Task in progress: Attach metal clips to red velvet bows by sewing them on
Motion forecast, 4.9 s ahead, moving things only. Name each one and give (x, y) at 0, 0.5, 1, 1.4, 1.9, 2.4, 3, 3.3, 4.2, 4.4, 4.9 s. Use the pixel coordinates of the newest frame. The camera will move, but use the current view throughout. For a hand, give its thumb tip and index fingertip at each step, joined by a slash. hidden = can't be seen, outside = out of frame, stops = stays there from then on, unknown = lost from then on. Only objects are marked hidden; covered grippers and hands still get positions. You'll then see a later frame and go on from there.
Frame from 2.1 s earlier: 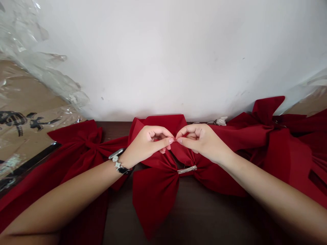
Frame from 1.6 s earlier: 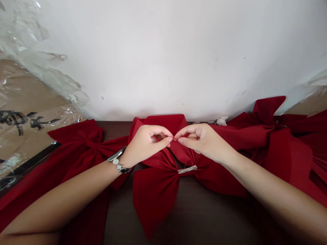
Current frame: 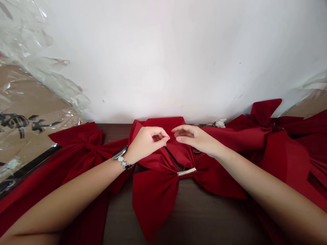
red velvet bow with metal clip: (184, 171) (184, 171) (184, 171) (184, 171) (184, 171) (185, 171) (185, 149) stops
sewing needle with red thread: (170, 138) (173, 138) (174, 140) (174, 141) (173, 141) (184, 152) (177, 150) (175, 154) (178, 169) (178, 167) (178, 170)
left hand: (169, 140)/(169, 143) (172, 140)/(171, 144) (173, 142)/(172, 145) (172, 143)/(172, 146) (171, 143)/(171, 146) (181, 171)/(176, 162) (170, 148)/(174, 144) (171, 150)/(171, 156) (172, 172)/(175, 186) (169, 171)/(172, 183) (169, 169)/(176, 184)
right hand: (176, 139)/(172, 134) (173, 139)/(176, 140) (175, 141)/(176, 142) (174, 142)/(175, 144) (175, 139)/(172, 135) (187, 134)/(176, 121) (186, 146)/(173, 129) (184, 152)/(182, 145) (178, 160)/(179, 163) (178, 160)/(181, 163) (177, 168)/(178, 167)

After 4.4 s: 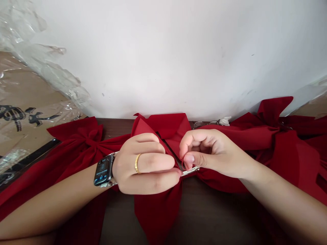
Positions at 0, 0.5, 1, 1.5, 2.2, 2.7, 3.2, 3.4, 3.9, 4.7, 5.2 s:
sewing needle with red thread: (182, 166) (183, 169) (184, 158) (183, 123) (179, 93) (179, 90) (182, 86) (182, 88) (182, 92) (184, 93) (185, 93)
left hand: (172, 170)/(176, 184) (172, 168)/(180, 185) (179, 165)/(181, 172) (178, 127)/(180, 129) (180, 87)/(170, 86) (179, 87)/(174, 86) (179, 83)/(177, 79) (179, 84)/(177, 80) (184, 92)/(170, 91) (183, 93)/(172, 86) (180, 91)/(177, 89)
right hand: (183, 160)/(186, 162) (181, 168)/(183, 166) (175, 152)/(182, 156) (178, 117)/(181, 121) (181, 89)/(182, 94) (181, 92)/(182, 95) (187, 89)/(178, 89) (187, 90)/(178, 91) (182, 93)/(184, 96) (183, 95)/(186, 96) (186, 94)/(187, 95)

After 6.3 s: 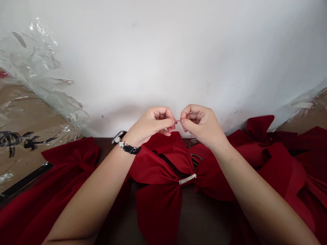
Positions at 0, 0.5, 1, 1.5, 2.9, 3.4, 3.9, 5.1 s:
sewing needle with red thread: (179, 121) (179, 120) (181, 119) (178, 118) (178, 118) (182, 121) (183, 124) (177, 113)
left hand: (176, 123)/(173, 126) (177, 122)/(174, 124) (181, 121)/(179, 121) (179, 118)/(175, 122) (176, 121)/(175, 122) (179, 121)/(180, 118) (179, 124)/(179, 127) (177, 110)/(170, 111)
right hand: (182, 123)/(183, 123) (183, 122)/(183, 121) (182, 120)/(184, 121) (181, 113)/(179, 117) (178, 115)/(181, 119) (180, 115)/(185, 122) (180, 119)/(183, 123) (183, 115)/(179, 116)

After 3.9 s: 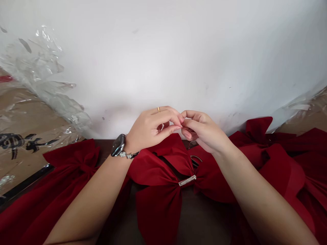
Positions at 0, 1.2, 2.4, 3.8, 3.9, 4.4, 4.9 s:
sewing needle with red thread: (182, 126) (177, 115) (177, 117) stops
left hand: (178, 126)/(178, 129) (176, 113)/(170, 113) (178, 118)/(165, 116) (178, 120)/(178, 124) (179, 120)/(178, 123) (179, 121)/(177, 123) (177, 120)/(174, 123)
right hand: (179, 121)/(182, 125) (182, 118)/(178, 119) (177, 118)/(180, 121) (181, 119)/(181, 122) (181, 119)/(181, 122) (181, 119)/(181, 121) (179, 118)/(178, 121)

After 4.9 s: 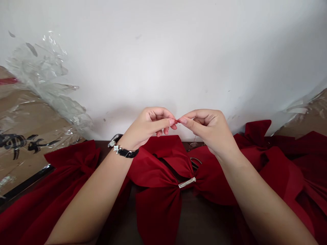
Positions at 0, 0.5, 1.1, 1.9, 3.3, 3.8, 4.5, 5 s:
left hand: (177, 122)/(174, 125) (177, 124)/(174, 128) (178, 125)/(174, 128) (178, 125)/(174, 131) stops
right hand: (179, 120)/(178, 124) (181, 125)/(180, 116) (178, 126)/(184, 128) (180, 128)/(182, 128) (182, 128)/(183, 129) stops

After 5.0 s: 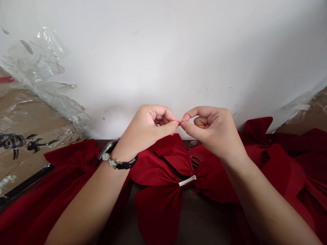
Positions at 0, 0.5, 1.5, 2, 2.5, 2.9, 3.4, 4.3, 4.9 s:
sewing needle with red thread: (180, 123) (178, 123) (181, 123) (184, 117) (192, 124) (198, 124) (186, 147) (183, 136) hidden
left hand: (179, 125)/(175, 131) (177, 124)/(172, 129) (182, 124)/(180, 123) (181, 120)/(187, 118) (175, 127)/(174, 135) (166, 118)/(165, 122) (167, 108)/(164, 114) (188, 141)/(181, 141) (211, 172)/(206, 173)
right hand: (182, 125)/(184, 128) (181, 123)/(181, 126) (179, 124)/(181, 131) (187, 108)/(184, 120) (215, 89)/(214, 99) (239, 104)/(237, 120) (199, 206)/(202, 218) (181, 135)/(185, 134) unknown

